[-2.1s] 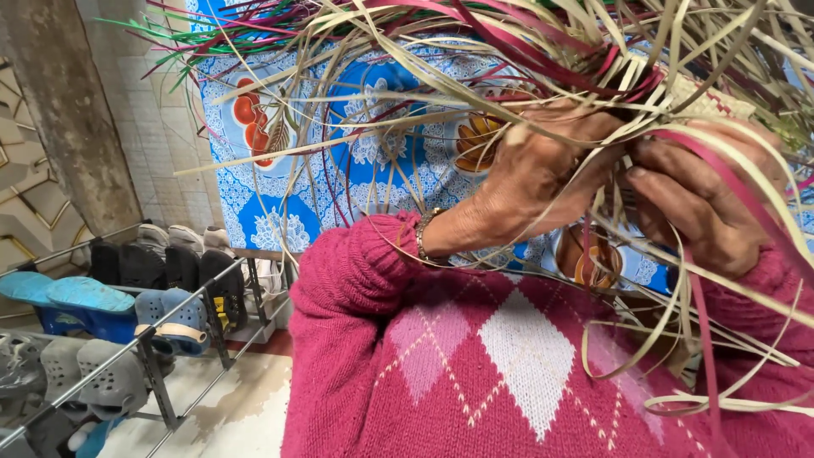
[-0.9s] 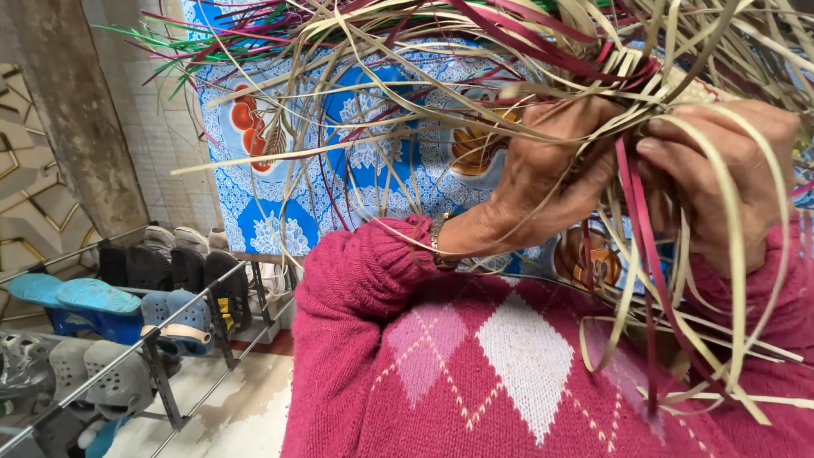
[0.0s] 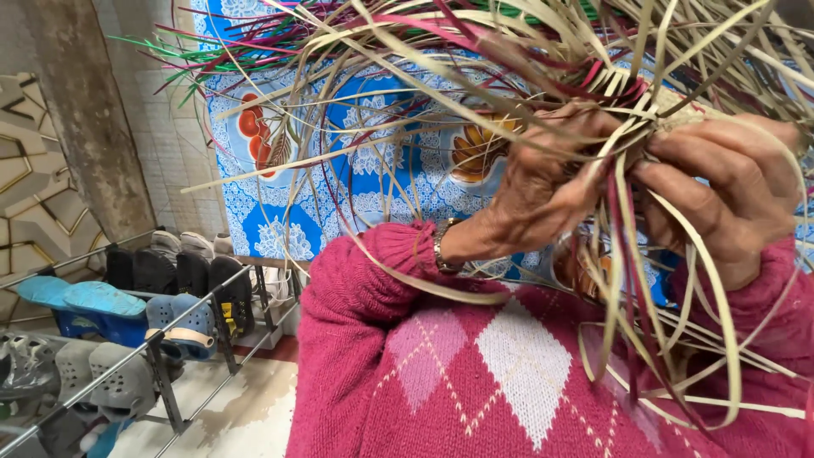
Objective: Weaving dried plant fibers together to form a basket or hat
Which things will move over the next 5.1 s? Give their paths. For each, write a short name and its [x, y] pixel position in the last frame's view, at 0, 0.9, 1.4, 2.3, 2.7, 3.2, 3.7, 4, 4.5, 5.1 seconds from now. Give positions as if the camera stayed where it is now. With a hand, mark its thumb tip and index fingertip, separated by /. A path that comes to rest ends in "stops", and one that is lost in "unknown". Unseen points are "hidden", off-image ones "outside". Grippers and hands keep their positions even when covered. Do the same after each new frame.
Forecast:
partly woven palm basket with loose strands: [655, 112] [658, 112] [665, 122] [676, 129] [663, 123] [660, 131] [693, 171] [703, 171] [681, 155] [683, 148]
left hand: [622, 147]/[638, 146] [631, 155]/[644, 142] [629, 183]/[650, 139] [625, 140]/[647, 124] [628, 161]/[651, 131] [639, 163]/[655, 131] [663, 128]/[643, 161] [650, 163]/[652, 168] [619, 179]/[634, 146] [615, 165]/[629, 135]
right hand: [644, 208]/[639, 162] [663, 174]/[659, 151] [659, 170]/[679, 135] [757, 194]/[735, 179] [654, 133]/[670, 131] [656, 155]/[664, 153] [575, 285]/[580, 259] [570, 279]/[577, 262] [562, 263]/[540, 253] [573, 299]/[557, 275]

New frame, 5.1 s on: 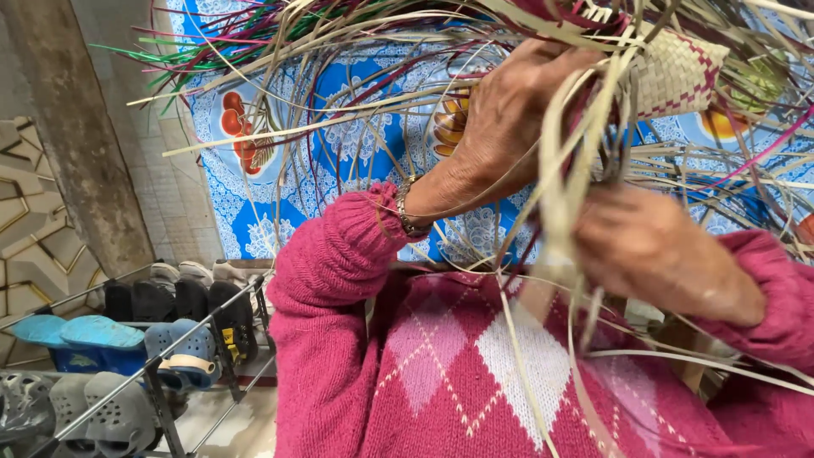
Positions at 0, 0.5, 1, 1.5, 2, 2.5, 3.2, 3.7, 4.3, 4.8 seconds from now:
partly woven palm basket with loose strands: [661, 74] [649, 55] [669, 72] [677, 71] [673, 70] [675, 65] [689, 64] [670, 56] [667, 35] [656, 52]
left hand: [596, 103]/[605, 71] [615, 126]/[615, 68] [629, 131]/[638, 75] [638, 139]/[652, 98] [644, 132]/[653, 95] [636, 126]/[659, 93] [631, 67]/[655, 38] [633, 97]/[638, 71] [632, 93]/[646, 46] [608, 98]/[636, 47]
right hand: [573, 255]/[553, 231] [612, 110]/[622, 91] [627, 142]/[653, 120] [666, 125]/[676, 127] [663, 111]/[674, 92] [658, 123]/[671, 92] [666, 110]/[665, 115] [694, 102]/[676, 119] [638, 85]/[666, 43] [645, 78]/[662, 53]

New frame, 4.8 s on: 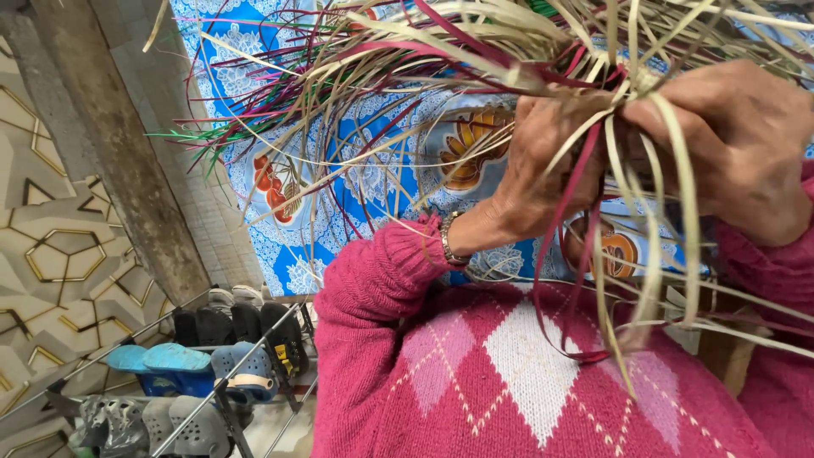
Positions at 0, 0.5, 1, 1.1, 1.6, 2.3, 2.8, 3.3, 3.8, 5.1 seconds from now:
partly woven palm basket with loose strands: [630, 102] [628, 114] [645, 113] [639, 113] [623, 111] [637, 119] [611, 107] [643, 117] [635, 125] [619, 141]
left hand: [594, 138]/[612, 95] [592, 113]/[610, 94] [603, 125]/[611, 105] [601, 121]/[615, 106] [593, 133]/[599, 124] [593, 134]/[603, 123] [593, 124]/[603, 124] [595, 139]/[609, 124] [607, 122]/[581, 144] [595, 143]/[600, 153]
right hand: [618, 132]/[631, 109] [627, 76]/[613, 75] [618, 99]/[620, 83] [626, 100]/[618, 90] [623, 129]/[617, 114] [653, 320]/[601, 265] [615, 119]/[624, 112] [555, 212]/[554, 204] [548, 229]/[526, 215] [568, 99]/[589, 92]

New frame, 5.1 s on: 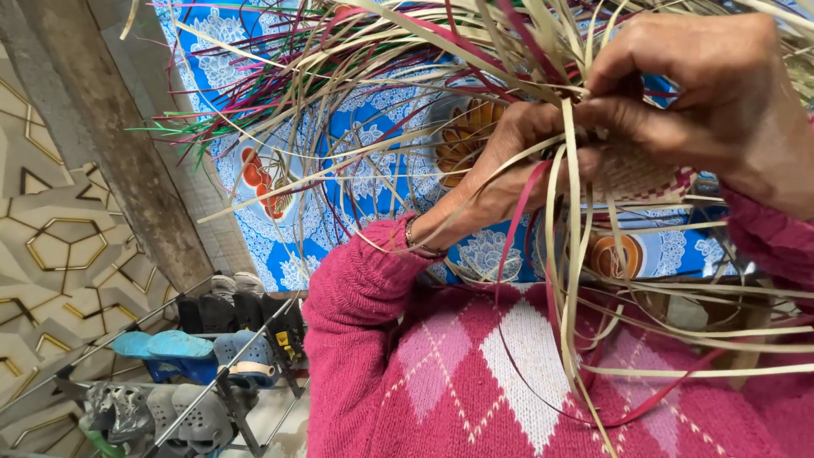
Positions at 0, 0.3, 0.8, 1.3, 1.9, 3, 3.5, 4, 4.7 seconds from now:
partly woven palm basket with loose strands: [626, 153] [629, 152] [623, 138] [607, 127] [603, 120] [638, 126] [629, 113] [647, 117] [668, 134]
left hand: [598, 157]/[604, 165] [608, 157]/[575, 173] [548, 168]/[564, 155] [561, 180]/[575, 149] [561, 191]/[568, 155] [601, 182]/[614, 162] [603, 170]/[614, 150] [615, 194]/[614, 151] [603, 179]/[622, 142]
right hand: [571, 104]/[595, 96] [603, 120]/[607, 94] [622, 169]/[625, 138] [575, 226]/[584, 178] [580, 208]/[572, 163] [620, 200]/[612, 183] [622, 210]/[613, 163] [601, 206]/[598, 167] [597, 239]/[574, 218]

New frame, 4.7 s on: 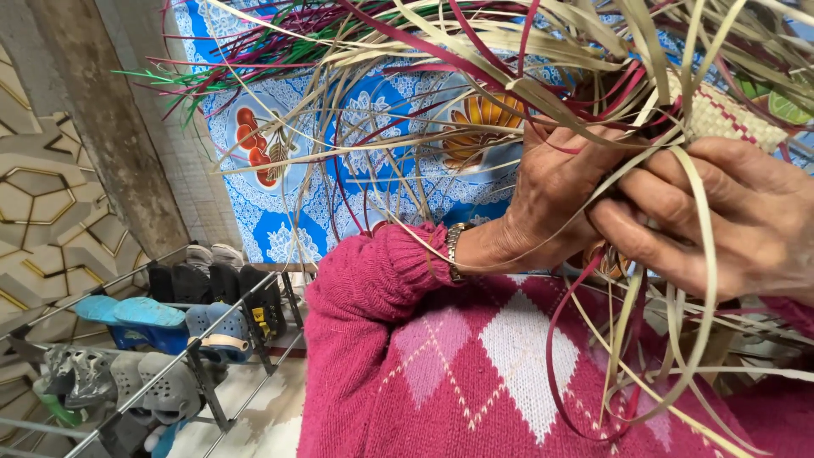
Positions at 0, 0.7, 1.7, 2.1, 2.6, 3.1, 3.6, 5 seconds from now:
partly woven palm basket with loose strands: [706, 125] [664, 102] [638, 103] [646, 108] [647, 129] [656, 148] [636, 151] [696, 135]
left hand: [626, 169]/[652, 132] [636, 140]/[649, 122] [620, 153]/[624, 128] [566, 134]/[598, 127] [612, 151]/[626, 134] [622, 158]/[616, 152] [604, 164]/[608, 129] [650, 124]/[662, 123]
right hand: [622, 226]/[598, 203] [661, 191]/[664, 142] [623, 163]/[647, 117] [640, 185]/[643, 144] [648, 120]/[636, 107] [640, 144]/[651, 134] [596, 101]/[603, 92] [739, 146]/[738, 97]

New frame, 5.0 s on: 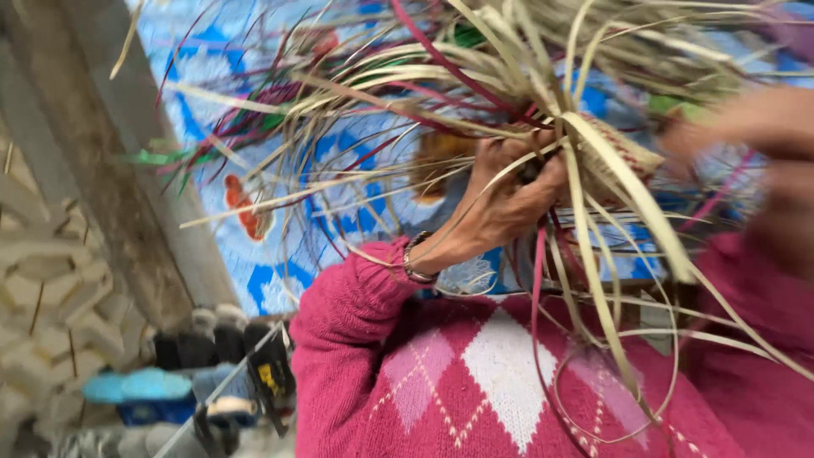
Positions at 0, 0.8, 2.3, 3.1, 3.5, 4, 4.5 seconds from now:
partly woven palm basket with loose strands: [600, 159] [542, 132] [643, 138] [618, 135] [644, 148] [656, 157] [648, 154]
left hand: [562, 155]/[572, 153] [528, 154]/[524, 138] [610, 170]/[616, 168] [572, 197]/[583, 176] [581, 204]/[605, 186] [607, 203]/[617, 201] [547, 175]/[563, 167]
right hand: [624, 166]/[618, 127] [533, 186]/[543, 182] [651, 180]/[653, 157] [601, 197]/[590, 161] [628, 222]/[606, 200] [633, 239]/[619, 217] [641, 250]/[626, 210]

